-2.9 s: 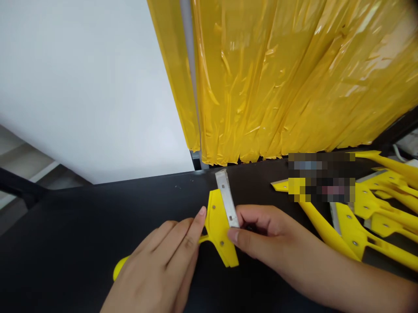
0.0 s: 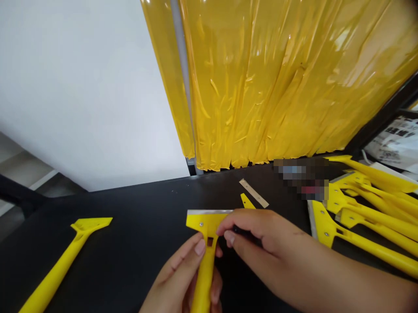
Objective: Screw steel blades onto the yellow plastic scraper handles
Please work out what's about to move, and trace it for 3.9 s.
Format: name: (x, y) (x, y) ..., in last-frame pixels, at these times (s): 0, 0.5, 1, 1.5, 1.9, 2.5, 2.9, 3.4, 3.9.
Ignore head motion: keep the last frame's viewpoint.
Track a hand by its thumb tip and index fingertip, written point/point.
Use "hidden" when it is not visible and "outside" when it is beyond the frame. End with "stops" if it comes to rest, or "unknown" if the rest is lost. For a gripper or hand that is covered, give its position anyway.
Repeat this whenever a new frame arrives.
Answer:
yellow plastic scraper handle: (206, 268) (199, 265) (196, 264) (192, 260) (192, 262) (195, 259) (194, 258) (185, 255) (189, 252)
steel scraper blade: (210, 211) (209, 215) (208, 218) (200, 214) (203, 214) (206, 214) (207, 213) (197, 211) (197, 212)
small dark-handled screwdriver: hidden (259, 219) (255, 219) (233, 215) (234, 215) (243, 215) (239, 212) hidden hidden
right hand: (227, 234)/(218, 247) (255, 214)/(253, 224) (241, 216)/(240, 225) (235, 208)/(246, 220) (245, 216)/(230, 223) (247, 215)/(227, 205) (251, 222)/(236, 221) (260, 290)/(247, 296) (263, 287)/(244, 283)

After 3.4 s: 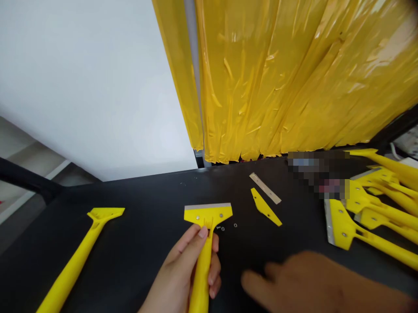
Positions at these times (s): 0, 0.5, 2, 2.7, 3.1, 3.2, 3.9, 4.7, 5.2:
yellow plastic scraper handle: (203, 264) (203, 264) (204, 264) (205, 264) (205, 263) (206, 264) (209, 264) (208, 266) (194, 253)
steel scraper blade: (208, 206) (207, 206) (208, 206) (210, 207) (210, 207) (212, 208) (216, 209) (214, 209) (190, 204)
small dark-handled screwdriver: hidden hidden (267, 207) (265, 207) (257, 211) (259, 212) (259, 213) (236, 215) (220, 282)
left hand: (209, 227)/(218, 243) (209, 229)/(219, 245) (207, 228)/(217, 243) (209, 231)/(217, 244) (210, 230)/(216, 242) (211, 231)/(218, 245) (214, 232)/(221, 247) (214, 233)/(221, 247) (204, 228)/(210, 242)
right hand: (272, 286)/(259, 290) (275, 282)/(255, 277) (249, 207)/(259, 213) (252, 208)/(262, 218) (253, 207)/(262, 219) (258, 208)/(256, 214) (262, 216)/(248, 205) (267, 225)/(248, 221) (237, 294)/(229, 287)

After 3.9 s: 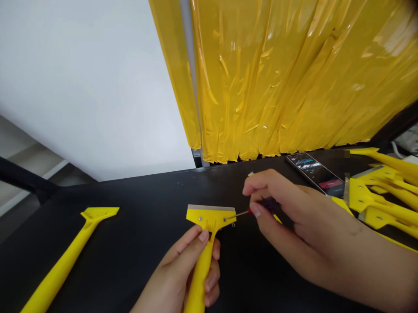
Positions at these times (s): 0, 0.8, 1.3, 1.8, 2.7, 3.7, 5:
yellow plastic scraper handle: (202, 265) (202, 267) (187, 253) (190, 261) (196, 278) (193, 281) (199, 290)
steel scraper blade: (212, 208) (209, 207) (185, 203) (193, 205) (210, 209) (208, 209) (212, 214)
small dark-handled screwdriver: (255, 209) (232, 211) (216, 287) (224, 266) (246, 210) (250, 211) (232, 226)
left hand: (209, 232)/(216, 247) (209, 233)/(216, 247) (198, 227)/(205, 243) unknown
right hand: (258, 211)/(243, 200) (263, 221)/(243, 216) (234, 301)/(226, 293) unknown

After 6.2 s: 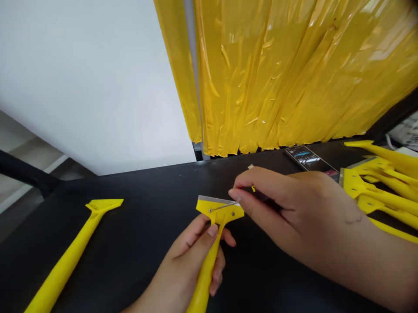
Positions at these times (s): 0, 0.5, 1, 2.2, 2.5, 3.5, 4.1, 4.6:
yellow plastic scraper handle: (208, 263) (210, 263) (215, 272) (210, 273) stops
small dark-handled screwdriver: (238, 203) (234, 204) hidden (241, 208) (234, 208) (246, 204) (246, 203) (237, 208)
left hand: (219, 223)/(227, 236) (225, 227)/(215, 209) (228, 232)/(222, 215) (227, 228)/(223, 212) stops
right hand: (239, 193)/(239, 198) (242, 195)/(240, 200) (241, 212)/(235, 222) (246, 210)/(227, 212) (249, 207)/(236, 214) (252, 210)/(226, 191) (252, 209)/(228, 195) (250, 212)/(227, 205)

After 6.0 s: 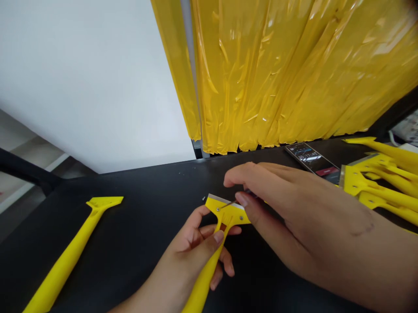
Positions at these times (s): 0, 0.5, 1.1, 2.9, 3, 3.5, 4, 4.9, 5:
yellow plastic scraper handle: (207, 270) (206, 269) (204, 227) (106, 247) stops
steel scraper blade: (222, 199) (227, 200) (226, 198) (265, 169) stops
yellow scraper with steel blade: (395, 230) (395, 230) (395, 230) (405, 254) (368, 245) (273, 196) (256, 245) (200, 270) (200, 271)
small dark-handled screwdriver: (238, 200) (252, 183) (251, 207) (373, 208) (349, 201) (273, 168) (273, 183) (270, 221) (268, 222)
left hand: (226, 223)/(223, 210) (224, 222)/(219, 211) (204, 230)/(213, 198) (233, 247)/(215, 192) (255, 262)/(228, 191) (245, 202)/(244, 184) (208, 193)/(237, 184) (222, 224)/(231, 238) (220, 224)/(229, 238)
right hand: (253, 199)/(227, 188) (243, 188)/(238, 188) (234, 220)/(243, 231) (343, 214)/(361, 215) (324, 210)/(338, 212) (250, 178)/(273, 181) (228, 211)/(247, 214) (268, 229)/(264, 225) (265, 231)/(260, 228)

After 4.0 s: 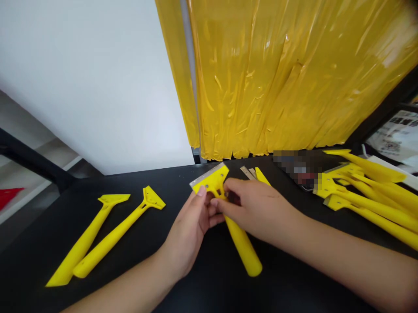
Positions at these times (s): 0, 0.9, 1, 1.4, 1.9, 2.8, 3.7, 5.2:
yellow scraper with steel blade: (232, 222) (191, 237) (191, 238) (191, 239) (192, 234) (188, 240) (192, 234) (192, 237)
small dark-handled screwdriver: (248, 182) (242, 206) (240, 206) (238, 187) (223, 189) (227, 191) (228, 189) (225, 188)
left hand: (202, 189)/(225, 184) (212, 215)/(219, 226) (211, 215)/(217, 226) (207, 211)/(218, 215) (207, 208)/(217, 213) (204, 209)/(206, 225) (204, 206)/(216, 217) (208, 211)/(216, 227)
right hand: (217, 203)/(231, 206) (242, 213)/(235, 206) (240, 214)/(234, 208) (231, 182)/(254, 195) (225, 189)/(214, 185) (231, 191)/(220, 189) (233, 190)/(218, 185) (223, 187)/(219, 188)

